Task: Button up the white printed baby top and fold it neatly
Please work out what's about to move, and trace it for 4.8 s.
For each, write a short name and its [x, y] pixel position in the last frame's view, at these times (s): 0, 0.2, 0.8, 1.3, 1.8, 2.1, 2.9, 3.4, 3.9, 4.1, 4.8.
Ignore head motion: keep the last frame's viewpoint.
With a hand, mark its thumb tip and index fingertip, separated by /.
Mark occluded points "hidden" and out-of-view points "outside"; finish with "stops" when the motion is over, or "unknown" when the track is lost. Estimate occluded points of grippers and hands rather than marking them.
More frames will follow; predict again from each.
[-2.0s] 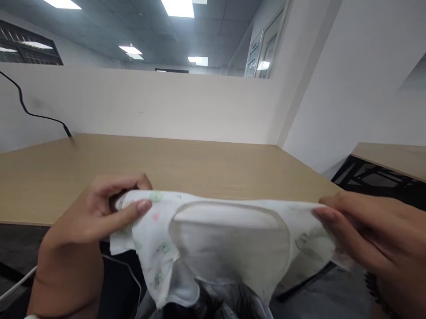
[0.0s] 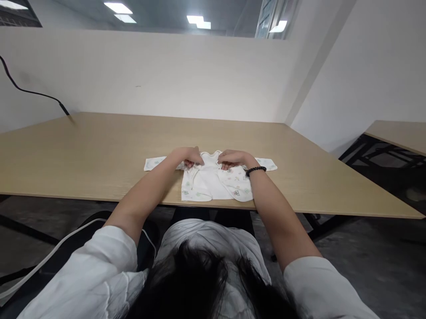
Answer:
left hand: [200, 168]/[197, 165] [200, 168]/[195, 165] [208, 161]/[201, 160] [213, 159]/[209, 162] [213, 158]/[210, 160] [213, 157]/[210, 159] [213, 156]/[211, 160] [211, 158]/[209, 158] [210, 165]/[208, 164] [216, 170]/[207, 168] [214, 170]/[212, 170]
right hand: [217, 166]/[221, 167] [221, 163]/[225, 163] [220, 157]/[222, 156] [218, 156]/[217, 158] [215, 156]/[213, 157] [211, 153]/[213, 157] [213, 160]/[216, 159] [210, 157]/[214, 159] [213, 170]/[222, 165] [218, 169]/[223, 167] [218, 169]/[221, 167]

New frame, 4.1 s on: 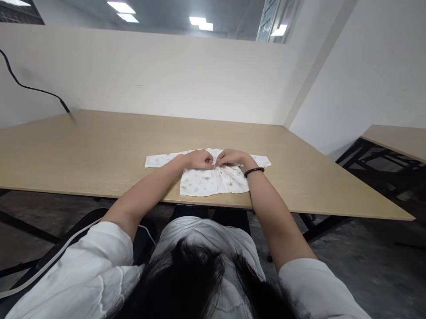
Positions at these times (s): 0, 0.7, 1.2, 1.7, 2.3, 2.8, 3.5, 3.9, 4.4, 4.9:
left hand: [214, 169]/[206, 167] [212, 169]/[210, 169] [211, 169]/[209, 168] [212, 169]/[209, 167] [211, 167]/[206, 166] [210, 169]/[212, 166] [214, 179]/[213, 177] [214, 179]/[213, 178] [206, 175]/[208, 174] [208, 174]/[208, 171]
right hand: [216, 168]/[221, 167] [216, 169]/[220, 166] [215, 166]/[219, 166] [214, 167]/[219, 165] [215, 167]/[218, 166] [214, 173]/[223, 170] [216, 181]/[223, 176] [220, 184]/[223, 172] [215, 178]/[221, 169] [214, 171]/[220, 169]

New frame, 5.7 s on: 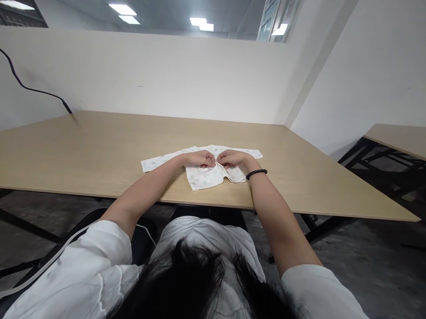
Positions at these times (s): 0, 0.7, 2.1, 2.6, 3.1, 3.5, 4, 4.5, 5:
left hand: [217, 168]/[210, 167] [216, 167]/[209, 166] [215, 164]/[213, 165] [214, 166]/[212, 166] [214, 163]/[212, 167] [212, 165]/[211, 167] [212, 166]/[210, 168] [212, 156]/[208, 150] [205, 155]/[199, 143]
right hand: [218, 167]/[219, 165] [219, 168]/[218, 164] [216, 164]/[217, 163] [217, 165]/[216, 163] [216, 165]/[214, 165] [216, 165]/[215, 164] [215, 165]/[216, 166] [219, 153]/[219, 153] [226, 157]/[231, 150]

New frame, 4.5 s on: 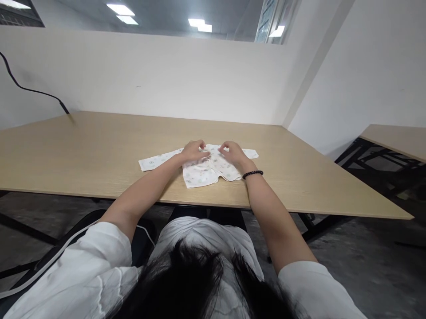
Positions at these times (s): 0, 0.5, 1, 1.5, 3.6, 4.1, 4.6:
left hand: [211, 156]/[207, 150] [204, 155]/[198, 144] [191, 157]/[189, 149] unknown
right hand: [218, 154]/[218, 153] [224, 158]/[230, 150] [227, 159]/[233, 153] [235, 152]/[233, 149] [233, 166]/[236, 153] unknown

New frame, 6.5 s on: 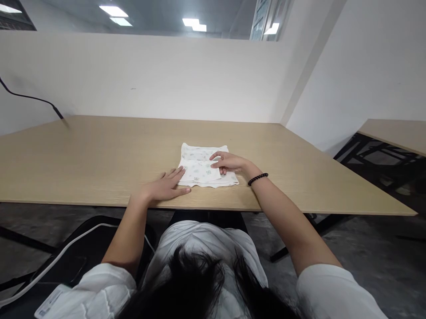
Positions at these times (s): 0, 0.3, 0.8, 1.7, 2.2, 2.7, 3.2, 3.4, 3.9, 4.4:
white printed baby top: [206, 166] [203, 169] [200, 167] [199, 168] [200, 169] [199, 170] [204, 193] [205, 195] [206, 173] [208, 177]
left hand: [190, 190]/[186, 169] [185, 195]/[183, 174] [193, 182]/[180, 166] [175, 191]/[178, 183] [186, 186]/[187, 175] [187, 202]/[184, 175] [170, 207]/[184, 198] [171, 207]/[183, 200] [181, 173]/[178, 174] [181, 170]/[175, 163]
right hand: [210, 168]/[210, 160] [210, 172]/[210, 165] [207, 168]/[206, 160] [206, 169]/[204, 168] [205, 168]/[200, 162] [214, 188]/[209, 165] [247, 211]/[233, 194] [247, 207]/[235, 201] [239, 172]/[241, 180] [241, 178]/[241, 178]

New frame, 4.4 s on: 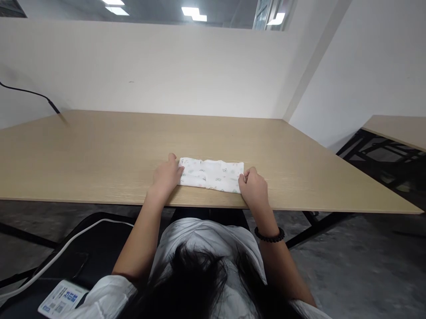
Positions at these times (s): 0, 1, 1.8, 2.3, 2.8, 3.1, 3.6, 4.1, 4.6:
white printed baby top: [210, 175] [210, 176] [209, 176] [209, 168] [206, 185] [205, 171] stops
left hand: [182, 167]/[176, 160] [189, 183]/[184, 170] [184, 173]/[181, 169] [172, 170]/[170, 172] [183, 216]/[191, 189] [200, 190]/[196, 176] [154, 163]/[160, 156] [156, 173]/[148, 158] [195, 193]/[196, 179]
right hand: [244, 176]/[243, 176] [242, 174]/[247, 163] [238, 171]/[237, 170] [252, 168]/[248, 169] [236, 200]/[227, 191] [228, 182]/[222, 176] [201, 188]/[207, 186] [212, 181]/[211, 187] [215, 181]/[214, 184]

